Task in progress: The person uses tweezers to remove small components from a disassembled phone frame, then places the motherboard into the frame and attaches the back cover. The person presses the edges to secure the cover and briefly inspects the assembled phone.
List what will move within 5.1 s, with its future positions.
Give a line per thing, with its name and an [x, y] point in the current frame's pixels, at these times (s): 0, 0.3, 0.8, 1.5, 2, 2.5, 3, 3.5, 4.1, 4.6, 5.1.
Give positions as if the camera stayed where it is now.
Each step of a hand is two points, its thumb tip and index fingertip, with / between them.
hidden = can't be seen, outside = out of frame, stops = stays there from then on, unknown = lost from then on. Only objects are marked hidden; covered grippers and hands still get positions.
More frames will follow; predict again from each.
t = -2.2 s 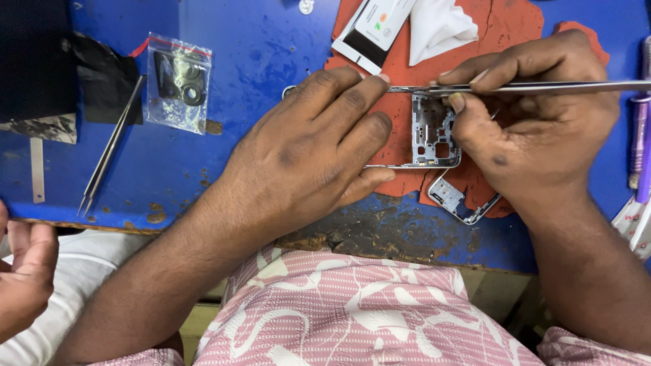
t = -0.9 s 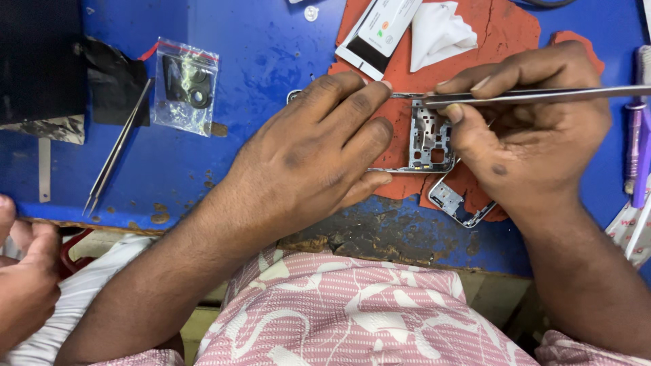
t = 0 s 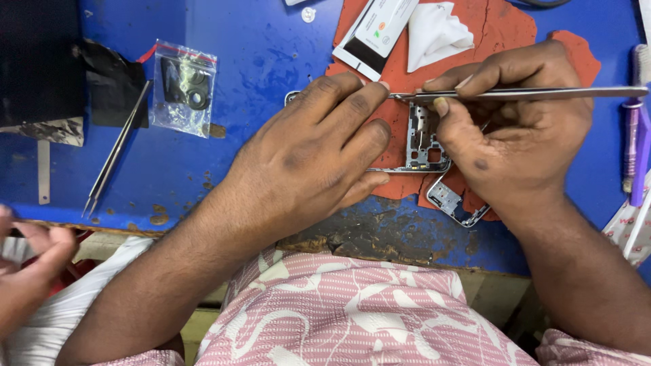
long steel tweezers: [521, 95] [522, 98] [549, 115] outside outside [608, 113] [600, 115] [608, 123] [504, 154] [488, 158] [475, 161]
dark-edged phone frame: [376, 132] [375, 132] [376, 132] [301, 64] stops
silver phone frame with orange flex cable: [456, 197] [456, 197] [456, 197] [507, 160] [442, 165] [437, 169] [429, 168] [423, 168] [432, 169] [437, 171] [436, 173]
tiny silver strip component: hidden hidden [408, 102] [548, 130] [535, 149] [468, 144] [475, 138] hidden hidden hidden hidden
left hand: [376, 189]/[374, 134] [376, 190]/[374, 135] [373, 186]/[375, 131] [501, 224]/[515, 154] [412, 196]/[469, 149] [437, 163]/[463, 144] [449, 140]/[460, 138] [462, 142]/[462, 140] [458, 142]/[469, 140] [460, 152]/[483, 130] [466, 157]/[481, 137]
right hand: [448, 95]/[486, 88] [450, 98]/[485, 87] [488, 115]/[525, 104] outside [642, 137]/outside [545, 126]/[580, 107] [538, 122]/[574, 109] [546, 126]/[590, 113] [502, 149]/[512, 137] [473, 150]/[495, 135] [455, 151]/[493, 137]

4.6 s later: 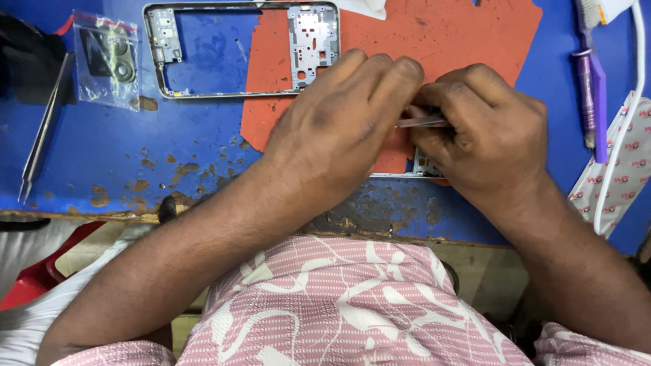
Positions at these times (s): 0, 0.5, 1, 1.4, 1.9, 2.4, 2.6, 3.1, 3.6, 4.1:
long steel tweezers: [425, 122] [415, 127] [579, 105] [556, 103] [548, 105] [523, 131] [519, 134] [518, 138] [502, 154] [528, 131]
silver phone frame with orange flex cable: [376, 140] [377, 142] [376, 143] [378, 139] [387, 134] [395, 132] stops
left hand: [390, 118]/[401, 91] [397, 122]/[401, 98] [378, 116]/[398, 102] [405, 117]/[409, 103] [409, 106]/[407, 98] [416, 100]/[414, 96] [416, 101]/[413, 99] [414, 101]/[416, 93] stops
right hand: [414, 117]/[425, 97] [398, 120]/[426, 100] [554, 61]/[551, 71] [575, 89]/[545, 99] [483, 105]/[509, 89] [458, 113]/[505, 100] [457, 117]/[507, 109] [455, 119]/[507, 108] [446, 123]/[485, 115] [467, 115]/[518, 108]

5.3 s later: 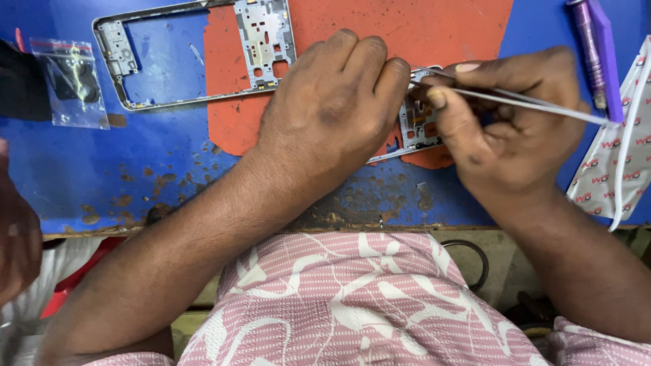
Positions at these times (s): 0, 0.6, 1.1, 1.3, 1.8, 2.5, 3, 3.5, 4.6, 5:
long steel tweezers: [509, 99] [511, 104] [515, 100] [509, 105] [515, 82] [509, 78] [510, 76] [515, 75] [516, 74] [498, 101]
silver phone frame with orange flex cable: [361, 122] [361, 123] [352, 124] [349, 116] [344, 122] [346, 124] [349, 125] [351, 126] [348, 128] [345, 132]
left hand: [384, 96]/[381, 80] [384, 93]/[380, 83] [354, 92]/[357, 73] [351, 164]/[342, 93] [347, 181]/[325, 112] [349, 185]/[320, 122] [343, 189]/[319, 128] [343, 193]/[316, 134] [340, 197]/[315, 133] [341, 198]/[313, 139]
right hand: [446, 101]/[478, 87] [437, 97]/[475, 80] [449, 91]/[493, 77] [443, 95]/[489, 83] [454, 91]/[482, 68] [444, 87]/[463, 67] [446, 85]/[472, 69] [451, 85]/[478, 70] [457, 88]/[480, 67] [438, 96]/[453, 84]

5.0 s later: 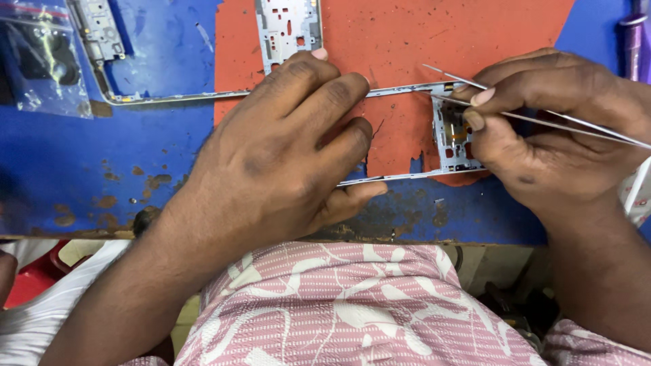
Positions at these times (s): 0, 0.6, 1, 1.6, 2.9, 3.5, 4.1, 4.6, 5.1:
long steel tweezers: [544, 118] [528, 131] [526, 131] [529, 124] [532, 115] [533, 119] [532, 125] [527, 131] [528, 138]
right hand: [478, 105]/[498, 95] [470, 100]/[494, 100] [472, 103]/[495, 105] [478, 100]/[505, 98] [481, 101]/[502, 102] [477, 104]/[502, 100] [477, 105]/[510, 96] [474, 108]/[498, 105] [475, 113]/[492, 117]

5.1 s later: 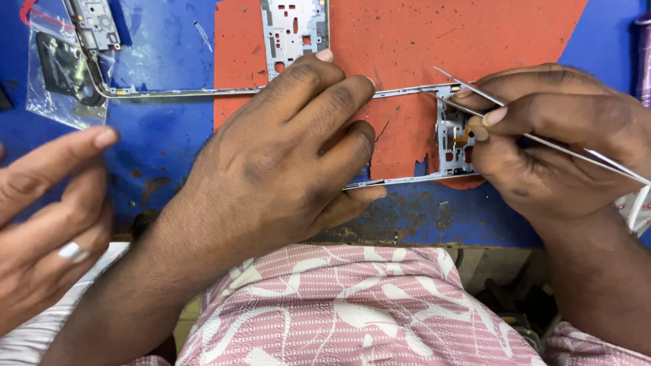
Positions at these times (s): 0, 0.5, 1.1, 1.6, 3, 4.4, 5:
long steel tweezers: [542, 137] [543, 138] [563, 108] [561, 108] [543, 170] [486, 206] [527, 203]
silver phone frame with orange flex cable: [378, 138] [379, 139] [375, 139] [365, 140] stops
left hand: [370, 206]/[358, 139] [374, 206]/[357, 141] [369, 208]/[356, 141] [357, 211]/[365, 138] [353, 206]/[363, 137] [353, 198]/[357, 142] [358, 195]/[360, 142]
right hand: [485, 108]/[504, 114] [480, 105]/[505, 116] [523, 83]/[527, 69] [526, 115]/[539, 103] [447, 124]/[480, 134] [418, 153]/[439, 149] [433, 141]/[471, 145]

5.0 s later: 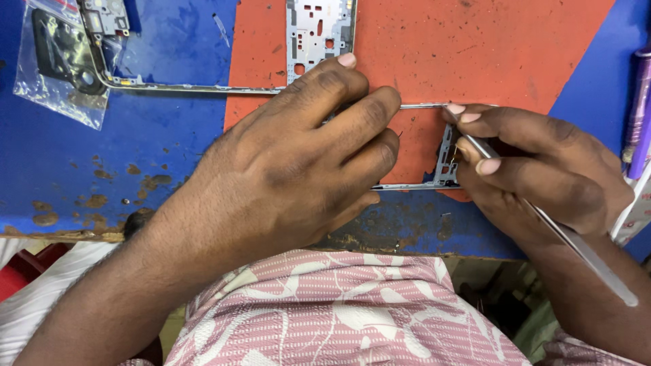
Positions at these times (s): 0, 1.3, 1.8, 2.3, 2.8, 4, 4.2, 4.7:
long steel tweezers: [539, 211] [574, 134] [599, 80] [605, 98] [587, 108] [589, 106] [591, 110] [596, 97]
silver phone frame with orange flex cable: [378, 146] [390, 149] [404, 154] [406, 163] [409, 165] [408, 166] [407, 166] [413, 167]
left hand: [370, 196]/[378, 144] [382, 222]/[371, 147] [401, 230]/[350, 182] [407, 243]/[346, 185] [407, 245]/[341, 189] [383, 254]/[350, 192] [381, 256]/[351, 189] [387, 259]/[356, 190]
right hand: [446, 145]/[488, 152] [493, 114]/[516, 110] [519, 91]/[551, 87] [516, 98]/[550, 98] [508, 111]/[540, 111] [503, 104]/[529, 115] [503, 110]/[532, 114] [513, 107]/[549, 101]

